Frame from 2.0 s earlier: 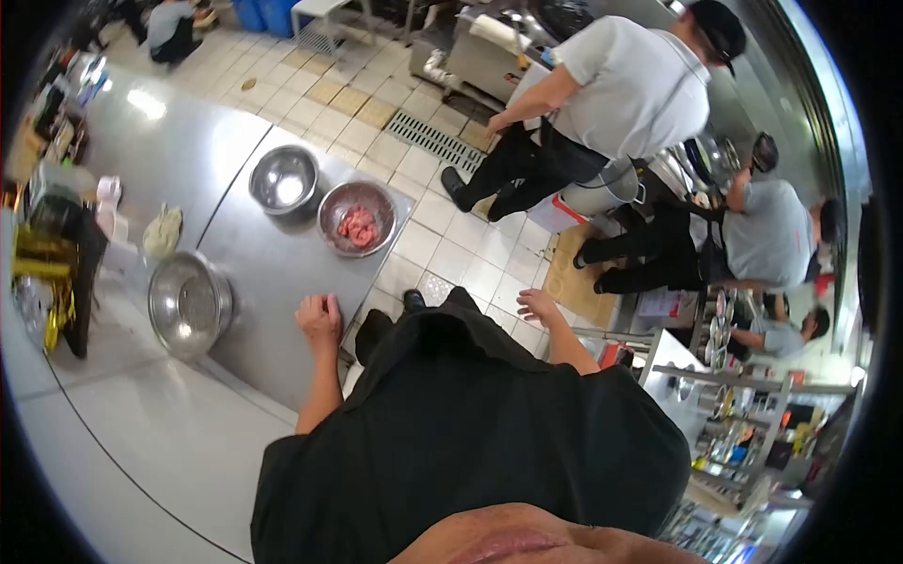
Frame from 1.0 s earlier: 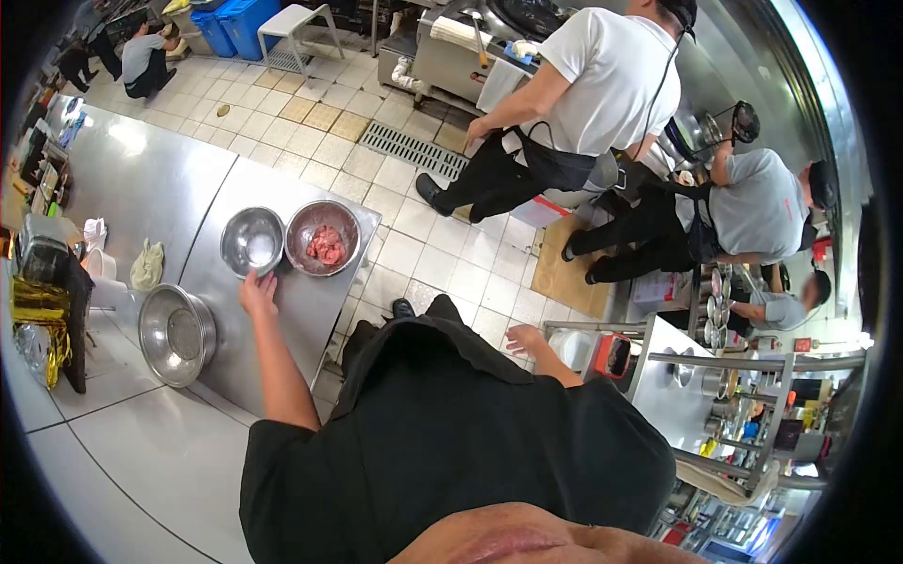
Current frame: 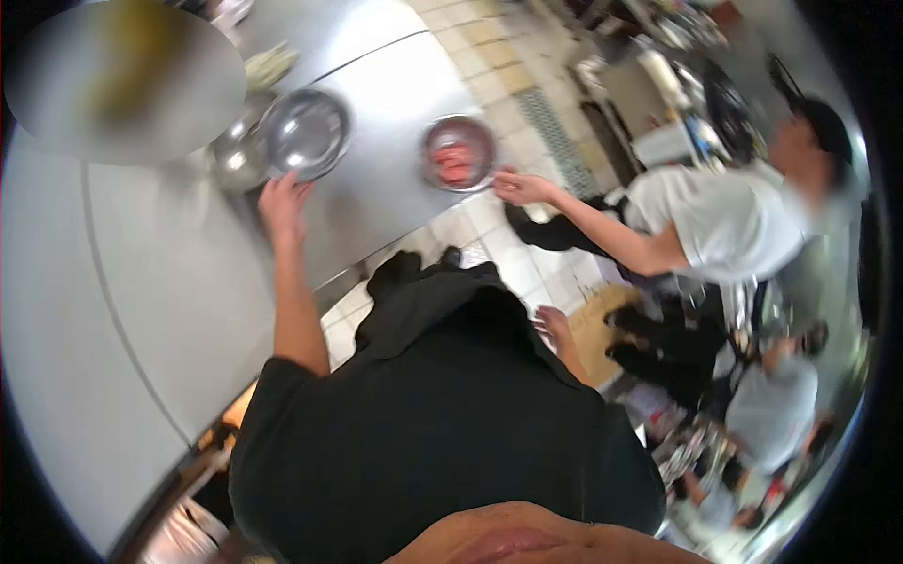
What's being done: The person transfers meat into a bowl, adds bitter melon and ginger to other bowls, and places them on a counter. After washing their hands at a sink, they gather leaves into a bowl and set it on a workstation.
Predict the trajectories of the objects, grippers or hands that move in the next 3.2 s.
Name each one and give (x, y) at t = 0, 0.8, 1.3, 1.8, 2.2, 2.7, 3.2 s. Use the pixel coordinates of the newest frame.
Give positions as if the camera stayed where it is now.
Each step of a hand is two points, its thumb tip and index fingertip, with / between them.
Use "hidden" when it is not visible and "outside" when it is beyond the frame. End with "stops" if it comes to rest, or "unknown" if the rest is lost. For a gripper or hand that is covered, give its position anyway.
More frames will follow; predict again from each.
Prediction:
empty steel bowl: (305, 134) (325, 141) (358, 155) (508, 326) (422, 277) (305, 239) (305, 239)
left hand: (292, 174)/(292, 173) (303, 180)/(304, 177) (343, 175)/(349, 180) (483, 312)/(486, 313) (393, 286)/(396, 279) (361, 277)/(356, 272) (503, 518)/(507, 512)
right hand: (539, 310)/(537, 307) (533, 329)/(533, 324) (491, 408)/(490, 407) (464, 497)/(459, 490) (444, 536)/(443, 531) (470, 528)/(468, 525) (443, 538)/(443, 534)

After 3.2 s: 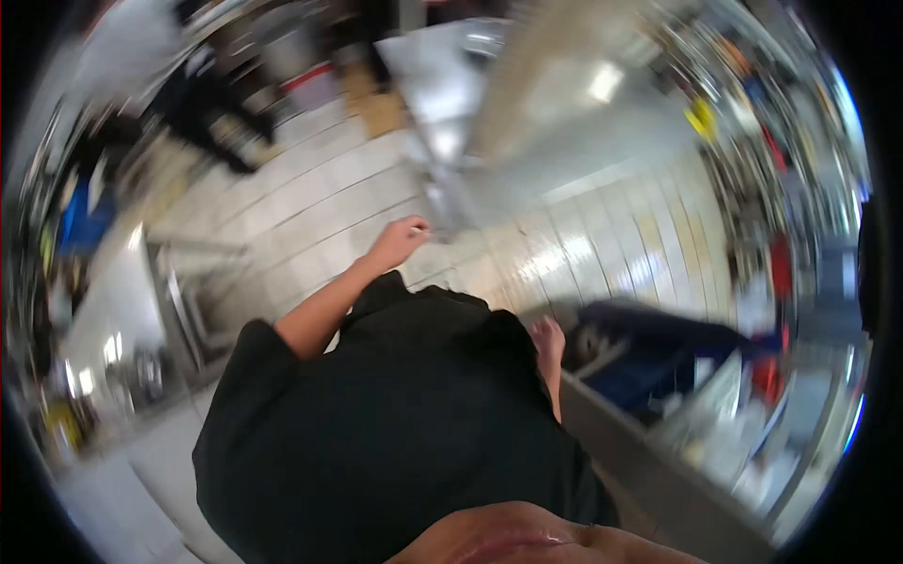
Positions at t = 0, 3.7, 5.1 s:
steel bowl for ginger and seasonings: hidden (754, 131) (779, 121)
left hand: (428, 235)/(427, 228) (753, 134)/(751, 131) (776, 116)/(775, 114)
right hand: (546, 320)/(543, 317) (799, 102)/(797, 98) (801, 121)/(801, 120)

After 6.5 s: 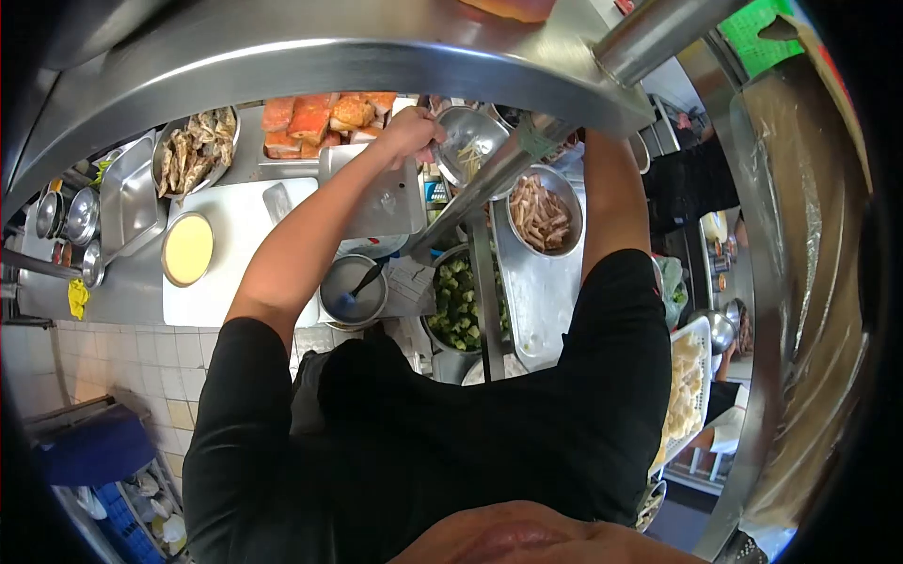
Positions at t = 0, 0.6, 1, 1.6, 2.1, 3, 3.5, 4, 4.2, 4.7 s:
steel bowl for ginger and seasonings: (471, 147) (470, 162) (471, 164) stops
left hand: (441, 137)/(438, 135) (435, 155)/(431, 151) (436, 157)/(430, 154) (439, 154)/(431, 153) (442, 154)/(433, 153) stops
right hand: (555, 64)/(560, 65) (569, 78)/(572, 79) (580, 84)/(583, 85) (556, 86)/(557, 86) (573, 91)/(576, 91) (562, 87)/(567, 85) (582, 102)/(583, 102) stops

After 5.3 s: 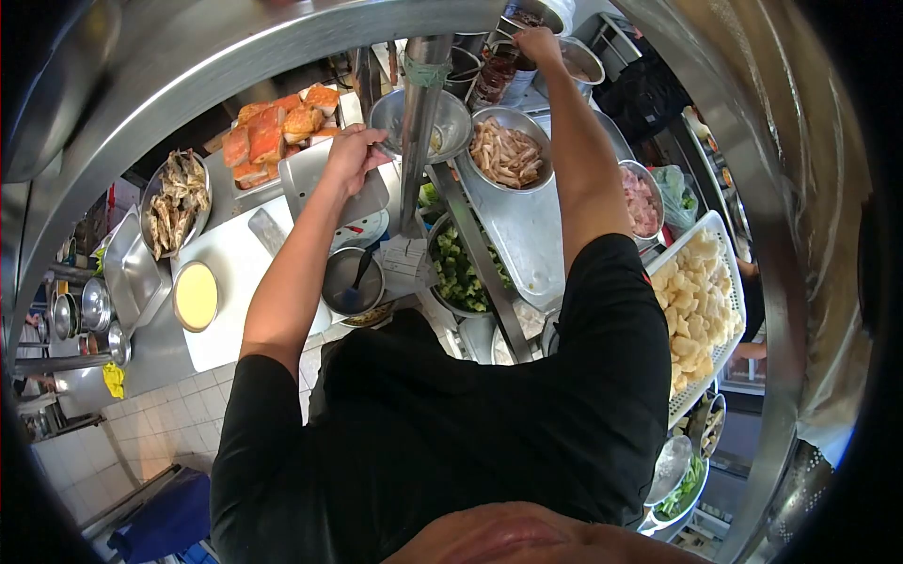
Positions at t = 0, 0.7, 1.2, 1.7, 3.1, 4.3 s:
small metal spoon: (509, 23) (476, 46) (461, 104) (509, 19) hidden hidden
right hand: (513, 41)/(515, 37) (504, 57)/(498, 45) (496, 111)/(491, 106) (525, 19)/(520, 17) (550, 24)/(548, 23) (544, 21)/(540, 17)

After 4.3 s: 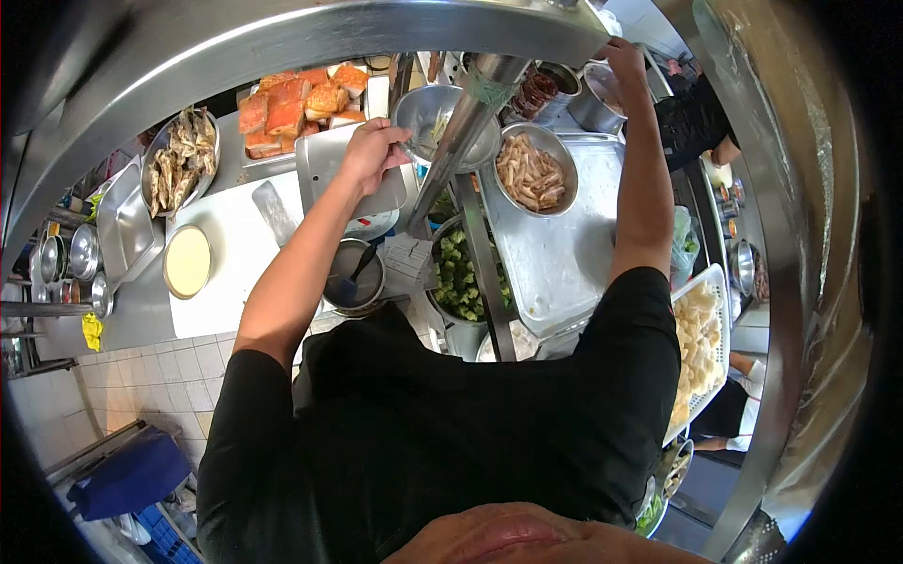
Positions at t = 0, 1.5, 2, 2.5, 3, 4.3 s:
steel bowl for ginger and seasonings: (444, 128) (241, 232) (155, 393) (123, 412) (78, 407) (41, 313)
left hand: (408, 132)/(399, 132) (187, 301)/(182, 305) (147, 434)/(148, 440) (123, 437)/(125, 441) (78, 425)/(80, 429) (132, 413)/(135, 414)
right hand: (596, 49)/(592, 43) (608, 57)/(613, 51) (162, 291)/(163, 282) (94, 376)/(94, 373) (72, 373)/(72, 370) (67, 363)/(69, 361)

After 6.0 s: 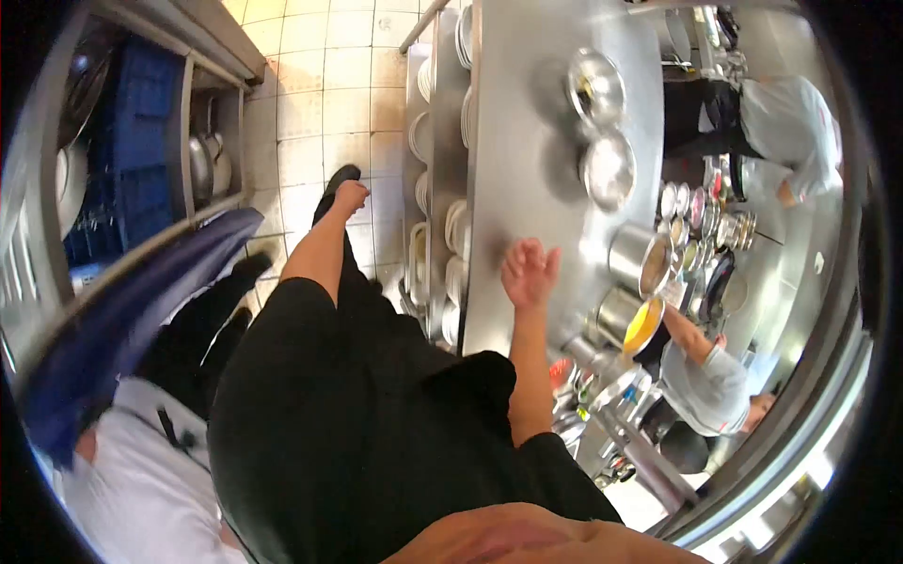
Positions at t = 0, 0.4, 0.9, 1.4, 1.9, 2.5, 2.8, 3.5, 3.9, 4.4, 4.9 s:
steel bowl for ginger and seasonings: (595, 89) (595, 89) (595, 89) (595, 89) (595, 89) (613, 78) (629, 68) stops
empty steel bowl: (610, 171) (610, 171) (610, 171) (610, 171) (610, 171) (610, 171) (610, 171) (572, 290) (560, 307) (557, 324) (484, 432)
round white plate: hidden hidden hidden hidden (357, 65) (367, 40) (400, 35) (582, 148) (597, 170) (615, 169) (615, 169)
left hand: (369, 193)/(368, 193) (409, 102)/(405, 106) (430, 86)/(428, 90) (429, 75)/(429, 71) (314, 83)/(311, 68) (303, 67)/(301, 46) (320, 57)/(323, 33) (543, 123)/(549, 108) (560, 150)/(551, 153) (580, 194)/(560, 189) (480, 415)/(479, 406)
right hand: (558, 248)/(530, 247) (582, 186)/(549, 176) (581, 180)/(553, 159) (585, 189)/(555, 164) (584, 177)/(551, 152) (596, 91)/(594, 97) (599, 120)/(582, 116) (550, 291)/(535, 284) (537, 311)/(520, 299) (531, 334)/(510, 326) (460, 444)/(450, 435)

